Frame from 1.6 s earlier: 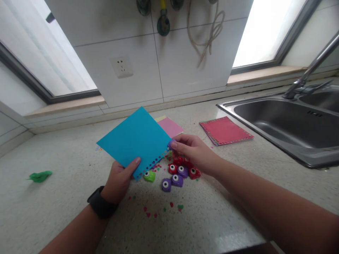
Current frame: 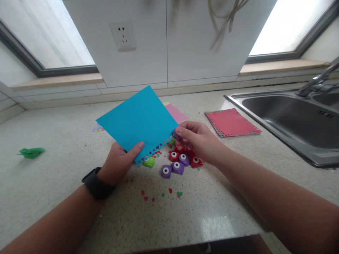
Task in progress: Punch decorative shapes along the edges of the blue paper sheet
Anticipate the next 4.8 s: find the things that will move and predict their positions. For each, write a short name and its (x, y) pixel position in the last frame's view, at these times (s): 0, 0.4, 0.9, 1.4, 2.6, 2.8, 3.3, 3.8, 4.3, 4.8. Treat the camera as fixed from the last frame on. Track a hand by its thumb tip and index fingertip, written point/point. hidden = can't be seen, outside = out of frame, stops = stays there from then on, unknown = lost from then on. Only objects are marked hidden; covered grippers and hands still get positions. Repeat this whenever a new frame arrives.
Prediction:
blue paper sheet: (139, 123) (140, 123) (140, 123) (139, 122) (144, 127) (148, 129) (151, 130) (151, 134) (173, 99) (176, 100)
purple craft punch: (176, 135) (176, 135) (177, 135) (177, 134) (185, 136) stops
left hand: (145, 142)/(141, 131) (145, 142)/(143, 133) (145, 143)/(144, 133) (144, 142)/(142, 131) (140, 143)/(140, 143) (142, 144)/(141, 145) (142, 145)/(143, 149) (142, 147)/(143, 151) (138, 118)/(151, 130) (156, 122)/(155, 139)
right hand: (174, 128)/(179, 136) (174, 129)/(178, 136) (174, 129)/(179, 136) (175, 127)/(178, 135) (176, 140)/(175, 135) (175, 144)/(177, 141) (175, 144)/(172, 145) (180, 125)/(177, 137) (187, 117)/(186, 123) (180, 123)/(183, 130)

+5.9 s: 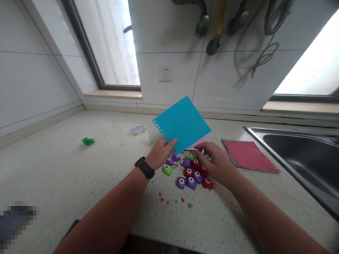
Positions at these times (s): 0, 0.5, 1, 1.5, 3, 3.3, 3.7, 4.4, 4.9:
blue paper sheet: (182, 125) (181, 126) (185, 128) (186, 128) (177, 123) (173, 121) (174, 122) (179, 123) (178, 122)
purple craft punch: (169, 160) (169, 160) (169, 160) (169, 160) (169, 160) (169, 160) (176, 163) (191, 151) (192, 151)
left hand: (177, 139)/(173, 150) (178, 138)/(174, 148) (177, 139)/(175, 149) (177, 139)/(175, 148) (173, 133)/(169, 143) (170, 132)/(167, 142) (172, 133)/(168, 144) (178, 139)/(174, 150) (178, 140)/(173, 152)
right hand: (197, 151)/(195, 150) (193, 157)/(191, 156) (189, 161)/(184, 157) (188, 162)/(185, 160) (175, 172)/(170, 164) (174, 167)/(166, 157) (176, 167)/(174, 162) (194, 149)/(193, 147) (190, 153)/(187, 148)

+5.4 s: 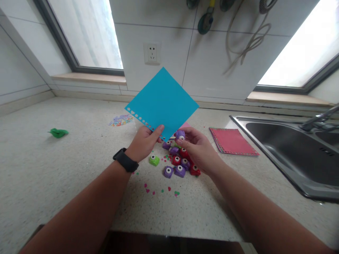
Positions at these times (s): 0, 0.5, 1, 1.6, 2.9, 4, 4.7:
blue paper sheet: (163, 104) (169, 107) (170, 109) (171, 109) (170, 109) (171, 107) (171, 104)
purple craft punch: (181, 135) (177, 141) (173, 142) (172, 145) stops
left hand: (165, 126)/(160, 141) (167, 128)/(162, 141) (169, 130)/(163, 141) (171, 131)/(162, 144) (172, 131)/(166, 144) stops
right hand: (177, 141)/(178, 132) (174, 143)/(175, 141) (174, 140)/(172, 144) stops

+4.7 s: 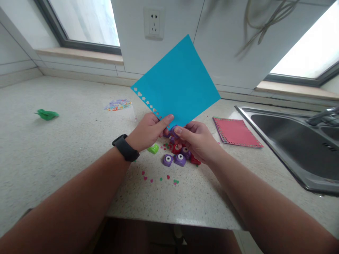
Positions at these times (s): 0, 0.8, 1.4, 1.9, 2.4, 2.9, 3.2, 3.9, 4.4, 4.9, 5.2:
blue paper sheet: (176, 83) (170, 87) (177, 96) (181, 102) (185, 103) (186, 102) (187, 102) (181, 107) (172, 96) stops
purple craft punch: (175, 133) (169, 135) (166, 146) stops
left hand: (176, 116)/(167, 131) (165, 107)/(160, 121) (169, 111)/(161, 124) (170, 114)/(163, 125) (167, 109)/(160, 125) (165, 107)/(160, 122) (163, 106)/(158, 121) (172, 117)/(172, 125) (164, 108)/(161, 119) (165, 109)/(164, 117) (165, 108)/(165, 117)
right hand: (174, 128)/(174, 134) (169, 137)/(169, 133) (170, 138)/(166, 140) (210, 105)/(200, 114) (204, 109)/(197, 109) (205, 109)/(198, 106) (205, 108)/(198, 106) (201, 110)/(195, 111) (188, 133)/(192, 136) (185, 139)/(189, 140) (196, 147)/(197, 147)

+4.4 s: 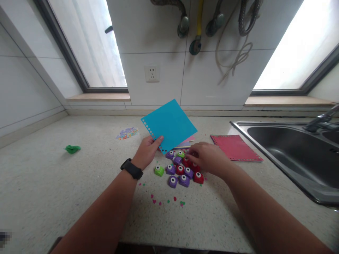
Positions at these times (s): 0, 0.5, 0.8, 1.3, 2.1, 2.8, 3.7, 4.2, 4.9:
red craft punch: (195, 167) (196, 167) (196, 167) (201, 136) (211, 134) (201, 138) (182, 152) (179, 154) (178, 154)
left hand: (164, 137)/(163, 145) (165, 137)/(165, 143) (165, 137)/(166, 143) (167, 137)/(163, 145) (169, 139)/(160, 150) (170, 142)/(164, 153) (174, 142)/(171, 153) stops
right hand: (187, 155)/(191, 157) (185, 160)/(189, 161) (196, 167)/(197, 167) (202, 137)/(199, 134) (202, 142)/(210, 132) (197, 139)/(197, 140) (180, 146)/(181, 156) (178, 148)/(179, 156) (177, 149)/(177, 156)

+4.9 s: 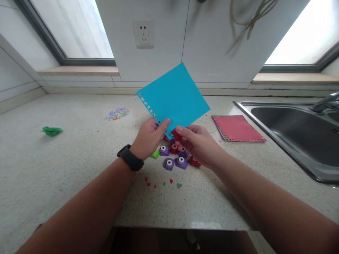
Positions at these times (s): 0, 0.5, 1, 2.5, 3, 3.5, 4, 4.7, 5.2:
blue paper sheet: (174, 100) (174, 98) (175, 95) (174, 97) (174, 96) (170, 93) (164, 94) (168, 97) (177, 105)
red craft punch: (177, 133) (176, 134) (177, 134) (176, 134) (176, 134) (176, 131) (185, 126) (191, 142) (194, 151)
left hand: (173, 119)/(168, 130) (173, 119)/(167, 130) (173, 120)/(166, 131) (174, 119)/(168, 131) (173, 119)/(168, 132) (172, 117)/(167, 133) (164, 112)/(164, 125) (166, 115)/(162, 128) (168, 120)/(165, 131)
right hand: (176, 127)/(175, 136) (174, 127)/(172, 138) (175, 127)/(175, 137) (174, 127)/(176, 140) (173, 127)/(173, 138) (174, 125)/(176, 135) (184, 120)/(181, 131) (187, 143)/(195, 147) (189, 143)/(193, 147)

